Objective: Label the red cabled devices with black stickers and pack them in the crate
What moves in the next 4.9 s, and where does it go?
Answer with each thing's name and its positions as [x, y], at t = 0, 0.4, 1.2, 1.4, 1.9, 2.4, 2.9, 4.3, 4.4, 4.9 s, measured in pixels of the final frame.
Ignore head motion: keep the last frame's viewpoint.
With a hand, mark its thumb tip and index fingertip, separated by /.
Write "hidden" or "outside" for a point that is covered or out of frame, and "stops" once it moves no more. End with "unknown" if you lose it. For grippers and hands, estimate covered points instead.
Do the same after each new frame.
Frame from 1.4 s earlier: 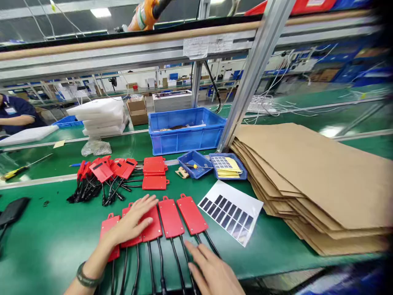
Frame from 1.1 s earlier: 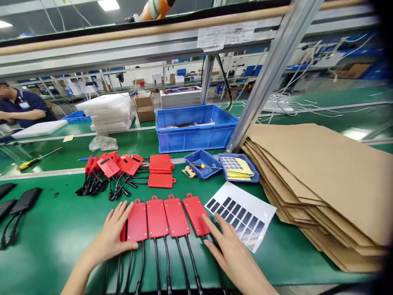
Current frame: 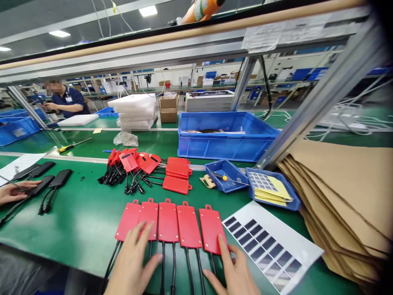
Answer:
red cabled device: [128, 221] [128, 221] [128, 221] [128, 221] [128, 221] [128, 221] [128, 221] [137, 229] [138, 229] [137, 224]
red cabled device: [148, 220] [148, 220] [148, 220] [148, 220] [148, 220] [148, 220] [151, 227] [154, 236] stops
red cabled device: [168, 222] [168, 222] [166, 219] [166, 218] [170, 215] [176, 237] stops
red cabled device: [189, 226] [186, 222] [187, 220] [187, 220] [187, 220] [195, 240] stops
red cabled device: [212, 230] [217, 236] [208, 232] [208, 232] [209, 230] [217, 242] [219, 248] [222, 249] [222, 250] [223, 246]
left hand: [152, 250]/[151, 224] [188, 241]/[186, 219] [165, 234]/[167, 217] [165, 232]/[162, 216] [156, 231]/[159, 214] [164, 252]/[173, 240] [144, 241]/[145, 222] [119, 243]/[136, 235] [119, 240]/[134, 237] [135, 246]/[158, 244]
right hand: [214, 263]/[221, 238] [227, 268]/[227, 240] [225, 268]/[219, 250] [224, 267]/[219, 250] [195, 250]/[194, 227] [194, 285]/[190, 242] [231, 261]/[225, 246] [231, 274]/[222, 261] [232, 273]/[220, 262] [204, 269]/[192, 255]

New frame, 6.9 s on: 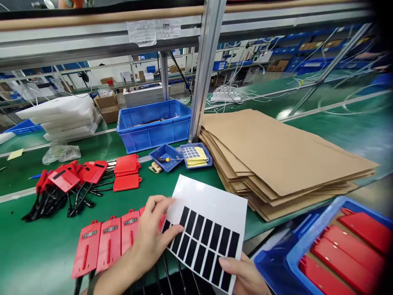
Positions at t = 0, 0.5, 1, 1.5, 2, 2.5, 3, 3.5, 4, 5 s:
white sheet of black stickers: [206, 232] [205, 238] [204, 243] [214, 216] [212, 216] [209, 214] [205, 223] [200, 209] [205, 208] [201, 210]
black rectangular sticker: [184, 216] [179, 233] [175, 225] [168, 211] [169, 212] [168, 211] [168, 211] [167, 211] [167, 211] hidden
black rectangular sticker: [191, 222] [188, 229] [184, 235] [205, 203] [203, 203] [199, 202] [185, 211] [171, 212] [150, 214] [153, 213]
black rectangular sticker: [198, 227] [195, 234] [193, 240] [209, 208] [206, 209] [202, 208] [191, 221] [188, 213] [199, 204] [195, 207]
black rectangular sticker: [207, 232] [204, 239] [201, 245] [212, 214] [210, 215] [206, 214] [196, 228] [194, 218] [203, 210] [199, 212]
black rectangular sticker: [216, 236] [212, 242] [209, 247] [215, 221] [213, 222] [210, 221] [203, 234] [200, 222] [207, 215] [204, 217]
left hand: [180, 223]/[177, 202] [178, 248]/[184, 248] [172, 231]/[177, 223] [161, 213]/[165, 212] [162, 215]/[165, 213] [157, 220]/[167, 212] [178, 224]/[185, 214] [158, 212]/[166, 207] [143, 222]/[147, 217] [141, 225]/[150, 215]

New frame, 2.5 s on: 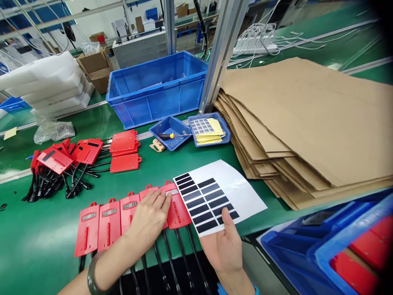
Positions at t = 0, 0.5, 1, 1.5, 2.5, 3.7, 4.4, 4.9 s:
white sheet of black stickers: [217, 196] [213, 207] [209, 192] [215, 189] [210, 191] [185, 197] [202, 184] [202, 185]
black rectangular sticker: [206, 183] [191, 199] [173, 200] [151, 196] [154, 195] hidden [153, 197] [153, 197]
black rectangular sticker: [210, 188] [196, 205] [193, 195] [206, 184] [202, 187] [158, 201] [137, 204] [137, 203]
black rectangular sticker: [214, 195] [203, 212] [200, 202] [210, 191] [206, 193] [168, 206] [196, 183] [195, 185]
black rectangular sticker: [218, 202] [211, 219] [207, 207] [215, 196] [211, 199] [175, 210] [201, 188] [199, 190]
left hand: [158, 202]/[169, 193] [182, 211]/[191, 201] [158, 198]/[168, 193] [143, 203]/[149, 199] [142, 207]/[152, 196] [148, 211]/[156, 203] [128, 210]/[137, 205] [126, 210]/[135, 205]
right hand: [225, 204]/[212, 189] [208, 230]/[199, 202] [206, 213]/[204, 191] [215, 199]/[209, 187] [210, 201]/[205, 188] [168, 219]/[168, 199] [192, 196]/[202, 178] [189, 198]/[200, 179]

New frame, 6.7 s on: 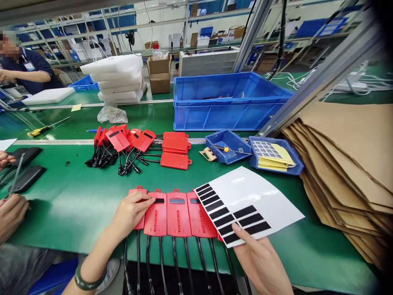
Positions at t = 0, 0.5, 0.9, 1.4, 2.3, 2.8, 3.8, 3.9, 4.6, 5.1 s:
white sheet of black stickers: [246, 205] [243, 208] [243, 208] [242, 211] [266, 205] [283, 205] stops
black rectangular sticker: [244, 211] [244, 213] [244, 215] [243, 218] [168, 193] [137, 197] [138, 197] [139, 197] hidden hidden
left hand: [149, 204]/[156, 201] [148, 205]/[156, 202] [147, 204]/[153, 200] [149, 211]/[160, 201] [152, 203]/[163, 195] [129, 203]/[136, 198] [129, 204]/[136, 197] [130, 205]/[136, 198] [146, 207]/[144, 196] [142, 204]/[144, 198]
right hand: [236, 217]/[242, 199] [235, 221]/[240, 203] [235, 222]/[238, 204] [233, 226]/[230, 206] [240, 227]/[234, 219] unknown

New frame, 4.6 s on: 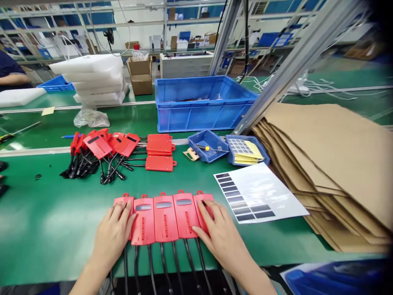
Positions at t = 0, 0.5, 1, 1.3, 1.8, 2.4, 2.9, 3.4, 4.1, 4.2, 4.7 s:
left hand: [133, 214]/[132, 202] [129, 212]/[131, 205] [133, 215]/[135, 206] [135, 220]/[146, 207] [126, 219]/[137, 207] [129, 220]/[133, 205] [123, 216]/[130, 203] [121, 216]/[131, 202] [155, 217]/[162, 204] [163, 219]/[170, 206] [165, 224]/[166, 200]
right hand: [195, 223]/[199, 204] [196, 216]/[190, 205] [193, 218]/[179, 208] [180, 221]/[164, 209] [168, 221]/[152, 210] [147, 231]/[143, 215] [207, 218]/[200, 204] [200, 219]/[197, 203] [199, 220]/[190, 203] [192, 221]/[183, 204] [192, 220]/[184, 200]

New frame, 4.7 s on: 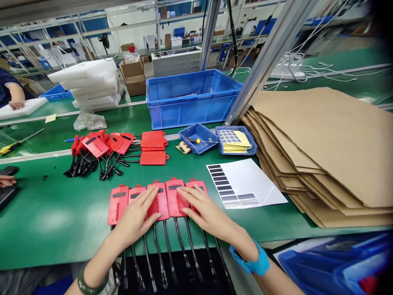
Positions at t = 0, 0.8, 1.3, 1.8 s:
left hand: [160, 213]/[160, 192] [119, 210]/[131, 202] [137, 225]/[146, 215] [99, 223]/[125, 207]
right hand: [185, 208]/[177, 190] [189, 211]/[173, 208] [169, 218]/[158, 216] [209, 208]/[197, 200]

